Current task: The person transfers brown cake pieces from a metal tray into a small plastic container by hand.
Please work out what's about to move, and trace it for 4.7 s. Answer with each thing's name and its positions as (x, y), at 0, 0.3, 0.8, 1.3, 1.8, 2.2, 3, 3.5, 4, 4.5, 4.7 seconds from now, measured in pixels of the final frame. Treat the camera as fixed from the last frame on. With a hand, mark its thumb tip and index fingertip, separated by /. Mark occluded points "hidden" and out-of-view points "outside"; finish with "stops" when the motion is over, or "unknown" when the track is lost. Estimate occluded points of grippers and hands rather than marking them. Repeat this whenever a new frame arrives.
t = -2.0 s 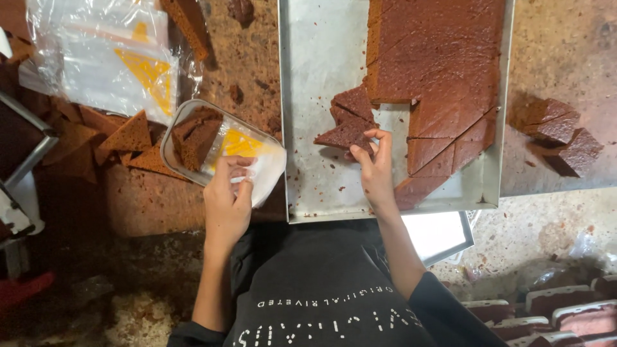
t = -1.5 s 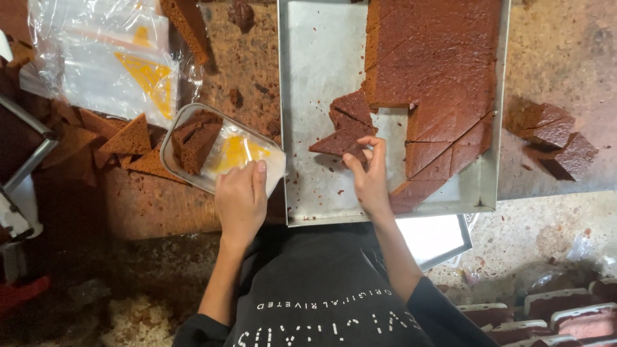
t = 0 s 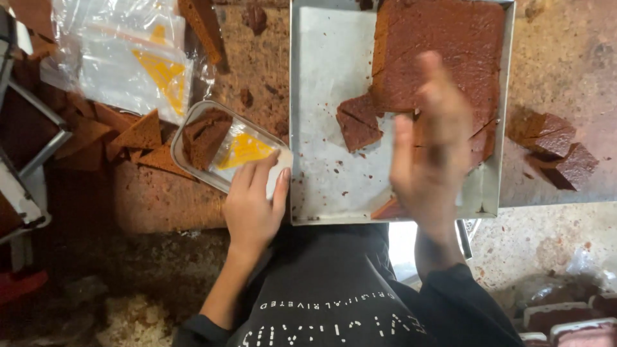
brown cake triangle: (356, 132) (353, 136) (357, 139) (354, 151) (297, 182) (371, 104) hidden hidden hidden hidden hidden
brown cake triangle: (362, 109) (362, 109) (362, 109) (362, 109) (362, 109) (362, 109) (377, 133) (287, 175) (345, 115) hidden hidden
clear bag with yellow print: (249, 154) (252, 159) (256, 156) (259, 155) (287, 153) (349, 137) hidden hidden hidden hidden hidden
clear bag with yellow print: hidden hidden hidden hidden hidden (248, 158) (253, 155) (268, 143) (340, 143) hidden hidden
left hand: (291, 176)/(283, 163) (293, 179)/(285, 176) (289, 188)/(280, 188) (267, 185)/(265, 181) (298, 174)/(299, 145) (306, 194)/(300, 180) (269, 180)/(259, 184) (273, 184)/(285, 144) (305, 202)/(314, 187) (288, 178)/(268, 188) (290, 189)/(273, 181)
right hand: (390, 126)/(393, 100) (330, 164)/(329, 141) (357, 150)/(363, 136) (358, 162)/(372, 145) (305, 195)/(304, 183) (366, 150)/(359, 127) (363, 137)/(380, 125) (298, 194)/(293, 187) (358, 150)/(347, 125) (359, 116)/(380, 105) (369, 107)/(388, 100)

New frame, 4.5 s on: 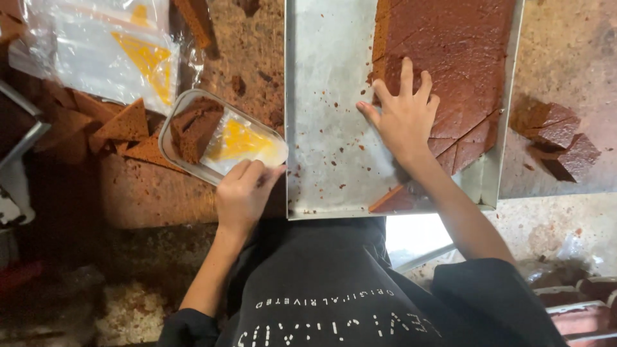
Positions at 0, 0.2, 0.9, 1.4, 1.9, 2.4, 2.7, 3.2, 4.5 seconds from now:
brown cake triangle: hidden (388, 76) (349, 125) (353, 130) (299, 171) (359, 119) hidden hidden hidden
brown cake triangle: hidden hidden hidden (347, 149) (347, 149) (347, 149) (347, 149) (356, 161) (343, 118)
clear bag with yellow print: (246, 144) (239, 142) (251, 144) (249, 145) (282, 141) (354, 156) hidden hidden hidden
clear bag with yellow print: hidden hidden hidden hidden hidden (243, 148) (244, 145) (245, 142) (350, 142)
left hand: (283, 168)/(262, 178) (285, 179)/(268, 171) (247, 167)/(237, 162) (255, 172)/(265, 161) (290, 163)/(300, 138) (297, 189)/(296, 181) (283, 174)/(270, 167) (284, 167)/(272, 170) (309, 193)/(316, 179)
right hand: (358, 101)/(380, 89) (368, 91)/(389, 84) (347, 137)/(363, 130) (361, 152)/(374, 134) (304, 186)/(298, 174) (378, 155)/(366, 144) (345, 117)/(370, 90) (347, 151)/(368, 148) (360, 142)/(349, 120)

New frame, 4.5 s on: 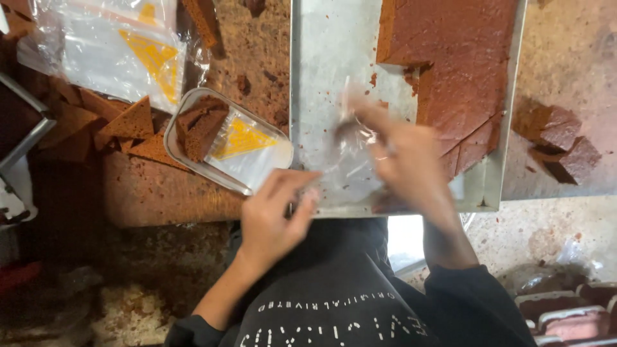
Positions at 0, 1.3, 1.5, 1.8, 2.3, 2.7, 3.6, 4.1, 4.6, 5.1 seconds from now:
brown cake wedge: (400, 53) (437, 41) (423, 78) (307, 159) (307, 167) hidden hidden hidden hidden hidden
brown cake triangle: hidden (410, 53) (363, 104) (363, 104) (363, 104) (363, 104) (336, 139) (326, 151) (294, 175) (307, 145)
clear bag with yellow print: (249, 145) (250, 141) (252, 137) (262, 133) (317, 174) hidden hidden hidden hidden hidden
clear bag with yellow print: hidden hidden hidden hidden (252, 148) (250, 144) (250, 144) (250, 144) (246, 143) (315, 160)
left hand: (313, 192)/(320, 178) (264, 173)/(280, 157) (270, 168)/(278, 145) (289, 164)/(294, 125) (343, 219)/(365, 203) (288, 168)/(280, 167) (260, 168)/(271, 166) (252, 172)/(264, 166) (251, 180)/(264, 157) (334, 207)/(356, 194)
right hand: (365, 141)/(353, 118) (435, 43)/(458, 39) (414, 104)/(457, 85) (309, 186)/(314, 155) (325, 186)/(322, 156) (378, 95)/(405, 53) (350, 152)/(357, 122) (350, 163)/(363, 132) (301, 204)/(321, 176) (327, 164)/(329, 133)

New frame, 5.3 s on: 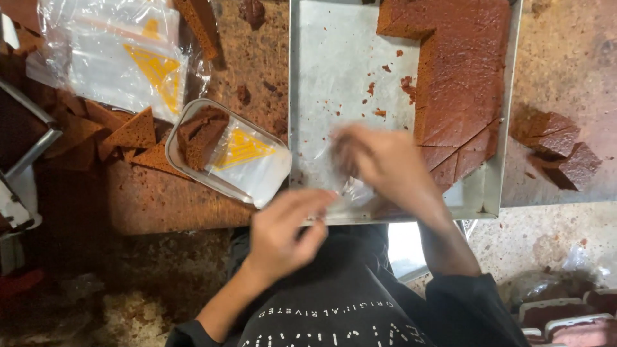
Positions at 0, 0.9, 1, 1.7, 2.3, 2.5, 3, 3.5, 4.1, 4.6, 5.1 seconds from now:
brown cake wedge: (405, 19) (402, 9) (414, 7) (401, 119) (307, 165) (366, 69) hidden hidden hidden hidden hidden
brown cake triangle: hidden hidden hidden (350, 143) (350, 143) (350, 143) (350, 137) (281, 175) hidden hidden hidden
brown cake wedge: (422, 196) (422, 196) (422, 196) (422, 196) (422, 196) (422, 196) (422, 196) (422, 196) (412, 197) (408, 198) (373, 150)
clear bag with yellow print: (249, 156) (249, 155) (251, 157) (254, 150) (317, 179) (361, 92) hidden hidden hidden hidden hidden
clear bag with yellow print: hidden hidden hidden hidden (247, 158) (247, 158) (248, 155) (256, 144) hidden hidden hidden
left hand: (314, 211)/(330, 198) (281, 176)/(257, 196) (270, 177)/(260, 185) (272, 176)/(281, 159) (346, 229)/(360, 215) (298, 186)/(289, 170) (276, 179)/(261, 183) (272, 184)/(276, 146) (284, 177)/(279, 170) (291, 173)/(268, 191) (272, 176)/(270, 168)
right hand: (364, 156)/(334, 121) (364, 37)/(397, 21) (400, 23)/outside (412, 128)/(423, 116) (333, 187)/(332, 154) (385, 142)/(406, 113) (338, 140)/(347, 130) (290, 200)/(284, 190) (408, 124)/(444, 94) (367, 200)/(382, 199) (378, 162)/(390, 140)

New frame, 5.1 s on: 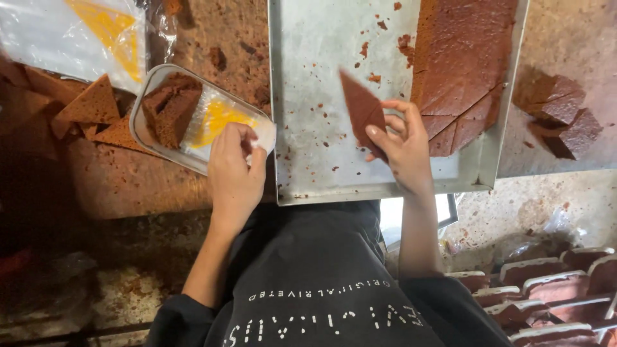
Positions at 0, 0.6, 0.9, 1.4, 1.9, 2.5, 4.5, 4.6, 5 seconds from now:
brown cake wedge: (367, 118) (383, 97) (393, 108) (419, 83) (291, 119) hidden hidden hidden hidden
large brown cake slab: (468, 34) (468, 34) (468, 34) (468, 34) (468, 34) (468, 34) (468, 34) (468, 34) (456, 8)
clear bag with yellow print: (229, 125) (227, 124) (229, 133) (225, 126) (294, 128) hidden hidden hidden hidden
left hand: (255, 149)/(252, 140) (253, 146)/(246, 140) (257, 143)/(257, 143) (245, 151)/(260, 126) (316, 173)/(321, 159) (282, 144)/(255, 162) (361, 201)/(361, 171) (364, 212)/(359, 171) (345, 188)/(355, 162)
right hand: (373, 131)/(386, 105) (396, 110)/(405, 84) (396, 104)/(407, 82) (429, 81)/(452, 50) (313, 147)/(326, 135) (305, 185)/(293, 173) outside outside outside

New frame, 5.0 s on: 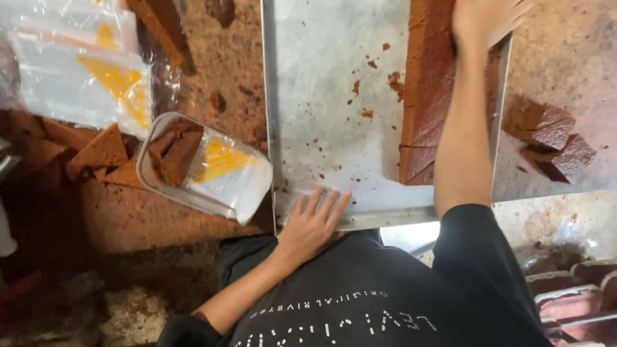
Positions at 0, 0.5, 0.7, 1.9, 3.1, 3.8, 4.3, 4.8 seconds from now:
large brown cake slab: (436, 53) (373, 92) (349, 106) (334, 122) (328, 113) (343, 109) stops
brown cake wedge: hidden hidden hidden (316, 121) (314, 123) (378, 105) (338, 135) (302, 189)
brown cake triangle: hidden hidden hidden hidden hidden (341, 90) (312, 133) (289, 136)
clear bag with yellow print: (228, 169) (228, 169) (228, 169) (228, 169) (224, 166) (227, 163) (224, 166) (244, 152)
left hand: (338, 218)/(347, 193) (344, 235)/(341, 200) (345, 231)/(342, 197) (347, 231)/(342, 201) (245, 188)/(238, 189) (236, 203)/(246, 194) (242, 192)/(252, 178) (267, 191)/(277, 152)

